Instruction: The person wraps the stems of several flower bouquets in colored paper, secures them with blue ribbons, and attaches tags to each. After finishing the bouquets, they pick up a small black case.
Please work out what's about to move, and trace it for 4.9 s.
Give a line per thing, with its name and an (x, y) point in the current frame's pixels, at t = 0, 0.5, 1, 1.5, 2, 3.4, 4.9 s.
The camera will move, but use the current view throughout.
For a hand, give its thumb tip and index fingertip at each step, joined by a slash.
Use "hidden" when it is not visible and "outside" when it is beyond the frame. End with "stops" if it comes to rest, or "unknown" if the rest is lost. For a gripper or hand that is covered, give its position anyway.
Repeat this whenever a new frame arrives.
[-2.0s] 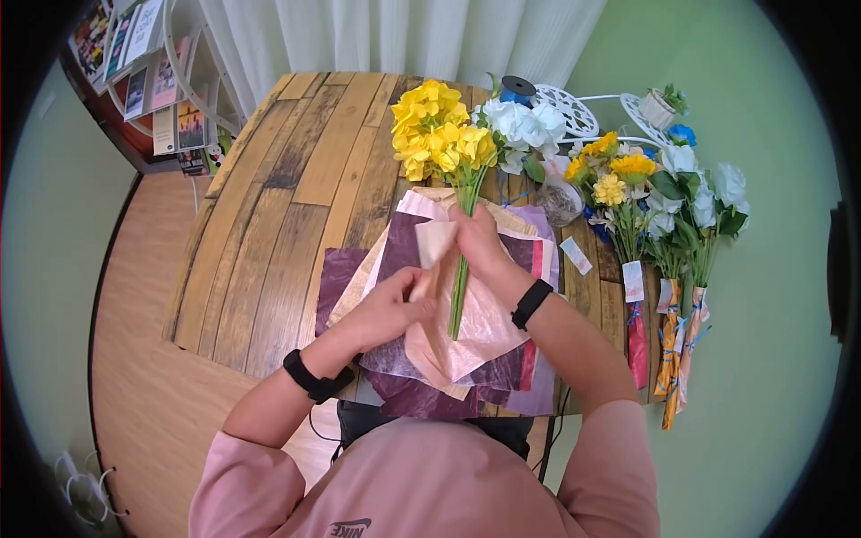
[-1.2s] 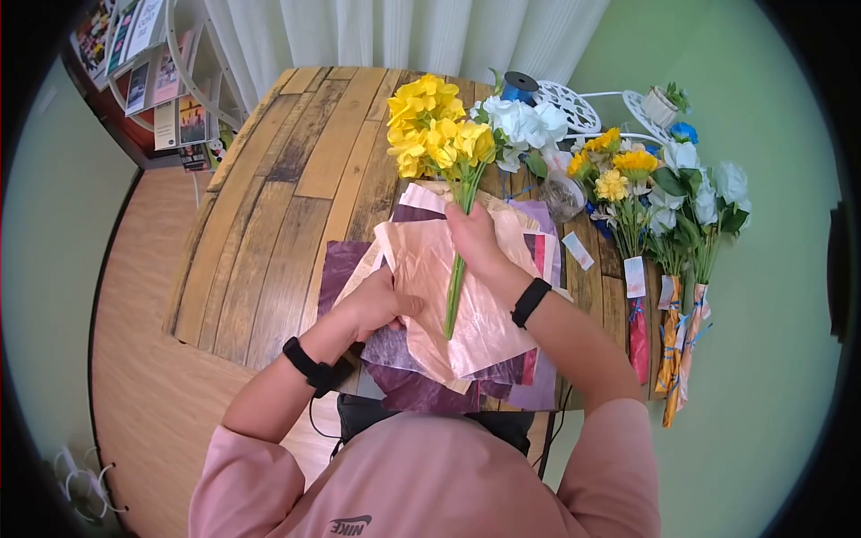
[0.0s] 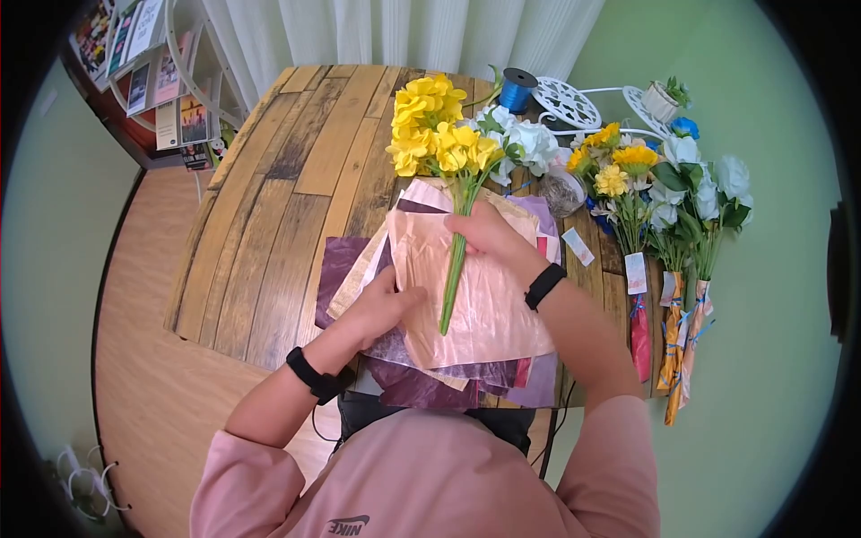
yellow and pale blue flower bouquet: (465, 168) (460, 169) (450, 169) (442, 161) (429, 157) (426, 163) (436, 155)
pale pink wrapping paper: (468, 288) (482, 292) (485, 293) (474, 291) (469, 285) (469, 286) (432, 268)
left hand: (425, 297)/(421, 269) (455, 267)/(458, 262) (461, 271)/(436, 238) (449, 251)/(450, 226) (452, 223)/(446, 215) (451, 228)/(461, 233) (426, 303)/(428, 299)
right hand: (449, 221)/(458, 233) (450, 223)/(453, 233) (457, 217)/(457, 226) (458, 201)/(458, 208) (448, 196)/(450, 203) (441, 194)/(431, 182) (437, 196)/(431, 196)

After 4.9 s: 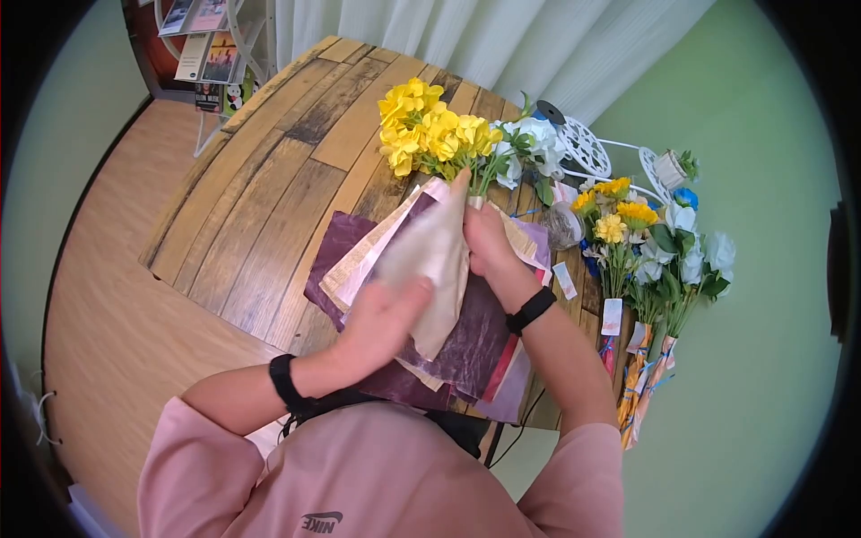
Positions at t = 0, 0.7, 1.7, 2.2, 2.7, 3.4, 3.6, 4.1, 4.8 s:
yellow and pale blue flower bouquet: (464, 161) (468, 134) (486, 129) (458, 155) (461, 175) (469, 181) (468, 179) (469, 178) (463, 166)
pale pink wrapping paper: (439, 266) (442, 249) (457, 262) (454, 280) (449, 287) (439, 292) (436, 291) (444, 289) (445, 278)
left hand: (438, 297)/(434, 294) (454, 290)/(429, 220) (392, 380)/(414, 357) (459, 250)/(461, 223) (453, 263)/(456, 257) (451, 238)/(472, 261) (451, 239)/(468, 249) (451, 252)/(463, 256) (411, 269)/(414, 229)
right hand: (455, 200)/(447, 199) (463, 167)/(445, 168) (471, 172)/(466, 173) (456, 193)/(450, 197) (470, 227)/(465, 212) (452, 263)/(440, 247) (448, 276)/(437, 264) (461, 226)/(455, 226) (457, 203)/(446, 197)

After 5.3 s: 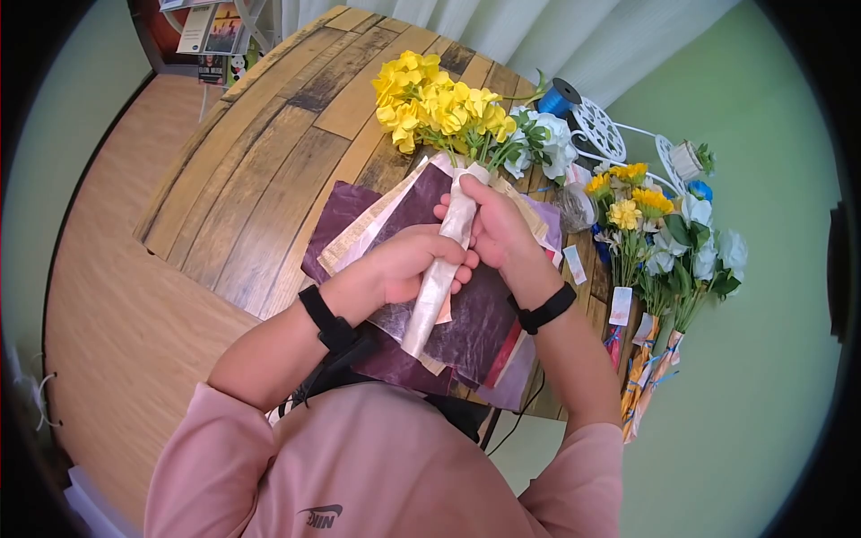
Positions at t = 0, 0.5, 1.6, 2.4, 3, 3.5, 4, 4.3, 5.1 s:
yellow and pale blue flower bouquet: (471, 144) (478, 151) (502, 129) (507, 124) (506, 111) (504, 107) (487, 129) (490, 149) (481, 138)
pale pink wrapping paper: (444, 264) (439, 266) (474, 265) (460, 258) (455, 250) (453, 251) (455, 248) (450, 252) (448, 240)
left hand: (462, 254)/(471, 244) (465, 244)/(467, 254) (480, 335)/(476, 341) (459, 212)/(479, 239) (479, 223)/(477, 240) (457, 189)/(463, 209) (476, 229)/(478, 244) (469, 233)/(463, 249) (470, 239)/(456, 247)
right hand: (466, 178)/(454, 183) (463, 179)/(458, 188) (479, 142)/(482, 159) (487, 131)/(481, 149) (498, 113)/(491, 137) (496, 110)/(489, 133) (483, 135)/(458, 156) (520, 224)/(512, 226) (577, 235)/(574, 236)

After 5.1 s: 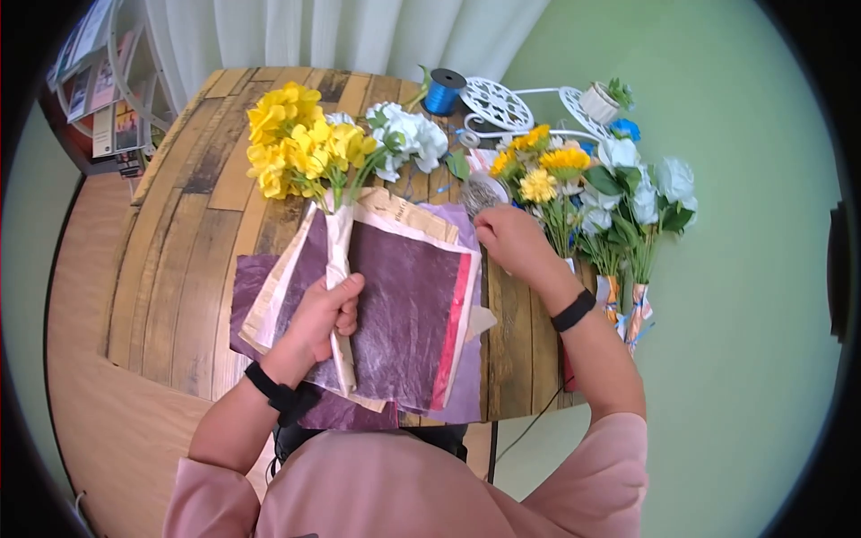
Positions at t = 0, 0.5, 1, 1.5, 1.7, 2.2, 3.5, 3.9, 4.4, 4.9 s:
yellow and pale blue flower bouquet: (339, 172) (325, 169) (324, 171) (323, 175) (318, 179) (327, 182) (333, 172) (335, 176) (335, 175) (322, 172)
pale pink wrapping paper: (339, 285) (312, 278) (311, 285) (309, 290) (297, 295) (307, 303) (318, 300) (312, 308) (321, 294) (302, 302)
blue ribbon piece: hidden hidden (466, 136) (509, 212) (388, 293) (378, 290) (361, 301) (347, 301) (333, 278) (327, 281)
left hand: (359, 277)/(350, 289) (358, 280)/(348, 288) (356, 282)/(347, 286) (356, 284)/(346, 288) (350, 268)/(345, 289) (360, 280)/(356, 296) (340, 258)/(363, 269) (342, 265)/(358, 280) (362, 284)/(358, 286) (337, 274)/(362, 278)
right hand: (481, 229)/(481, 230) (448, 178)/(448, 177) (477, 132)/(479, 133) (536, 124)/(524, 115) (386, 277)/(390, 261) (370, 291)/(380, 275) (364, 272)/(363, 264) (368, 273)/(365, 265) (338, 216)/(330, 212) (370, 232)/(369, 241)

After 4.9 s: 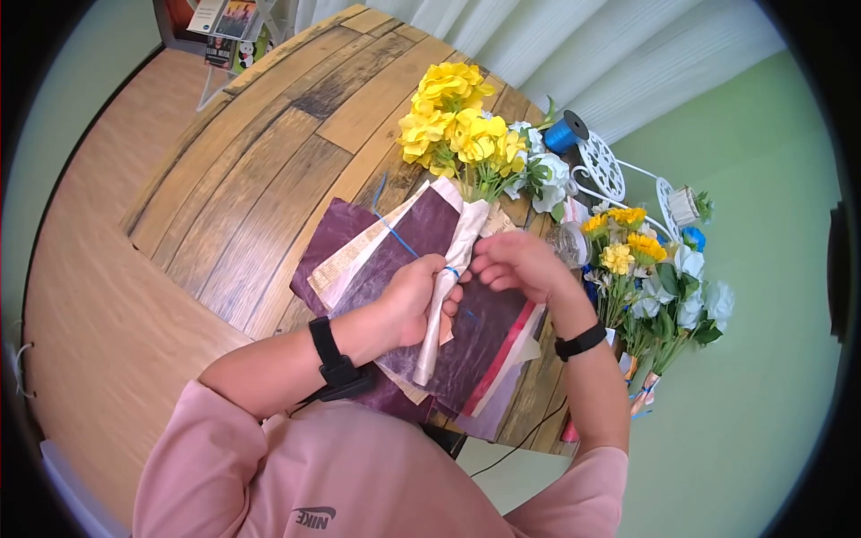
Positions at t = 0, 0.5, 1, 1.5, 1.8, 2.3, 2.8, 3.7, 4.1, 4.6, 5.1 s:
yellow and pale blue flower bouquet: (479, 165) (484, 157) (489, 171) (499, 188) (501, 189) (495, 191) (498, 175) stops
pale pink wrapping paper: (444, 286) (458, 271) (457, 286) (457, 307) (462, 321) (447, 326) (456, 295) stops
blue ribbon piece: (449, 270) (468, 268) (456, 275) (449, 286) (444, 288) (441, 272) (436, 282) (465, 267) (446, 266) (437, 252) (452, 255)
left hand: (445, 264)/(468, 278) (464, 259)/(491, 277) (469, 303)/(466, 285) (450, 319)/(440, 307) (413, 300)/(415, 293) (435, 272)/(429, 265) (425, 237)/(411, 216) (451, 288)/(448, 279) (434, 245)/(435, 253) (429, 248)/(428, 257) (443, 250)/(441, 243)
right hand: (489, 240)/(480, 245) (435, 232)/(412, 260) (492, 278)/(478, 274) (463, 264)/(451, 270) (453, 260)/(445, 272) (444, 275)/(440, 285) (440, 275)/(432, 280) (459, 273)/(446, 268) (493, 259)/(474, 261) (431, 215)/(421, 219) (469, 251)/(464, 242)

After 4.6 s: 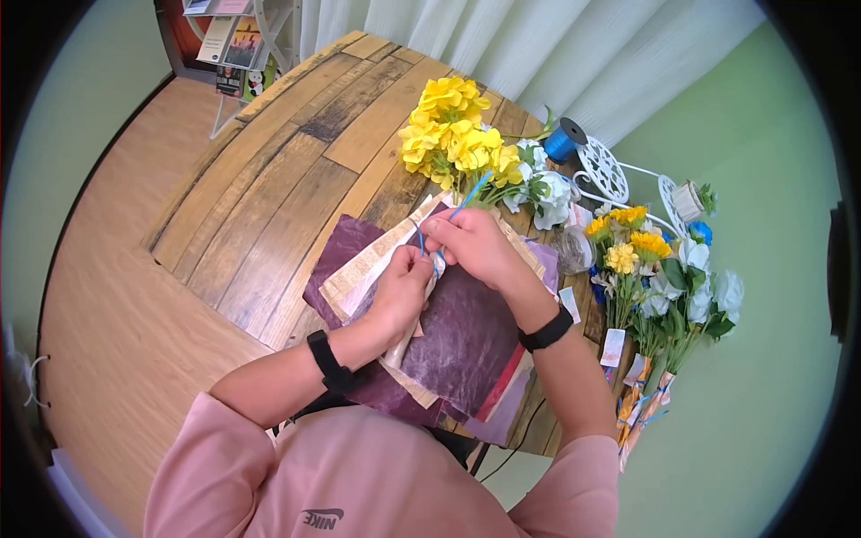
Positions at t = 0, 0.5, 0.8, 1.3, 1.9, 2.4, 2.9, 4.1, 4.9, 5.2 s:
blue ribbon piece: (437, 260) (451, 260) (452, 256) (446, 270) (463, 275) (455, 273) (454, 292) (464, 268) (450, 283) (456, 273)
left hand: (430, 256)/(429, 265) (441, 256)/(440, 250) (432, 225)/(436, 231) (438, 233)/(438, 227) (464, 283)/(462, 286) (458, 277)/(458, 278) (445, 288)/(455, 279) (448, 279)/(455, 271) (445, 262)/(445, 269) (448, 282)/(441, 283)
right hand: (429, 225)/(421, 229) (465, 256)/(461, 248) (462, 288)/(463, 277) (486, 284)/(491, 275) (465, 243)/(467, 234) (466, 292)/(462, 294) (454, 290)/(450, 285) (469, 263)/(463, 269) (478, 276)/(473, 284) (461, 286)/(464, 283)

